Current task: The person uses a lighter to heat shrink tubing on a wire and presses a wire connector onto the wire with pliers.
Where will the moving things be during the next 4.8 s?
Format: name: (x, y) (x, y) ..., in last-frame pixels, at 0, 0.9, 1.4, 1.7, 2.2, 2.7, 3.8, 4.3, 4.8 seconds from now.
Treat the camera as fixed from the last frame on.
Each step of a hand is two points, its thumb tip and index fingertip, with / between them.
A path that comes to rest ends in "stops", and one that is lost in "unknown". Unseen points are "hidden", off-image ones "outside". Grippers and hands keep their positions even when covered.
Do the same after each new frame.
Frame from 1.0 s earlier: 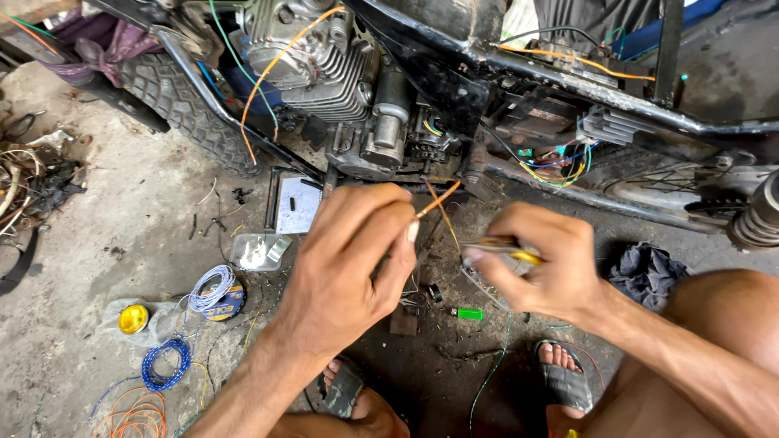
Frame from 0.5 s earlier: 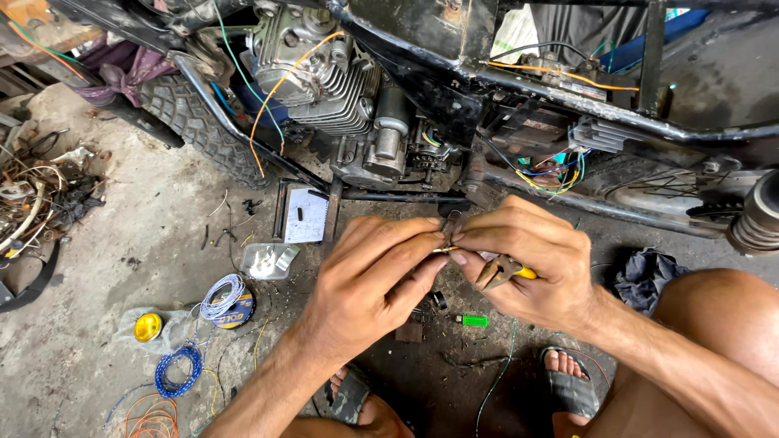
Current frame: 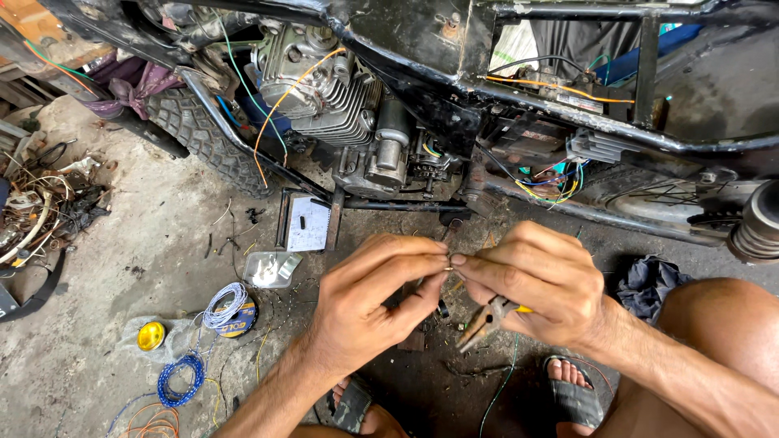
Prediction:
yellow-handled pliers: (497, 314) (501, 279) (497, 327) (511, 353) (523, 219) (475, 242) (554, 212) (550, 205) (571, 196)
orange wire with connector: (449, 266) (452, 262) (461, 271) (468, 285) (422, 236) (395, 194) (401, 226) (396, 212) (490, 224)
left hand: (443, 274)/(445, 265) (442, 268)/(448, 263) (453, 284)/(451, 277) (463, 295)/(458, 287) (357, 226)/(358, 219) (298, 200)/(297, 192) (303, 246)/(263, 179) (172, 226)/(27, 206) (467, 242)/(476, 231)
right hand: (463, 279)/(458, 262) (460, 270)/(458, 259) (465, 287)/(469, 268) (473, 305)/(478, 282) (492, 263)/(479, 236) (459, 269)/(455, 264) (513, 248)/(516, 237) (504, 226)/(514, 224) (519, 220)/(530, 218)

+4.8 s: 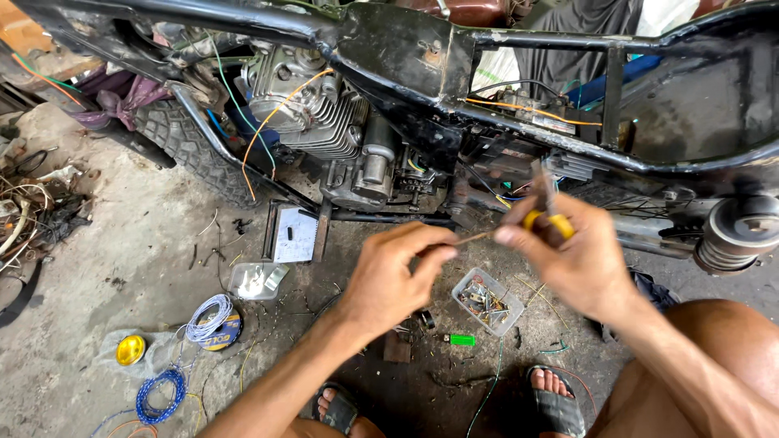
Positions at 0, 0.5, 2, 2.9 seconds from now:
yellow-handled pliers: (547, 212) hidden (511, 266) (509, 265)
orange wire with connector: (472, 237) (505, 193) (457, 260) (453, 273)
left hand: (451, 254)/(459, 244) (373, 232)/(375, 222) (437, 261)/(437, 263) (448, 275)/(451, 269)

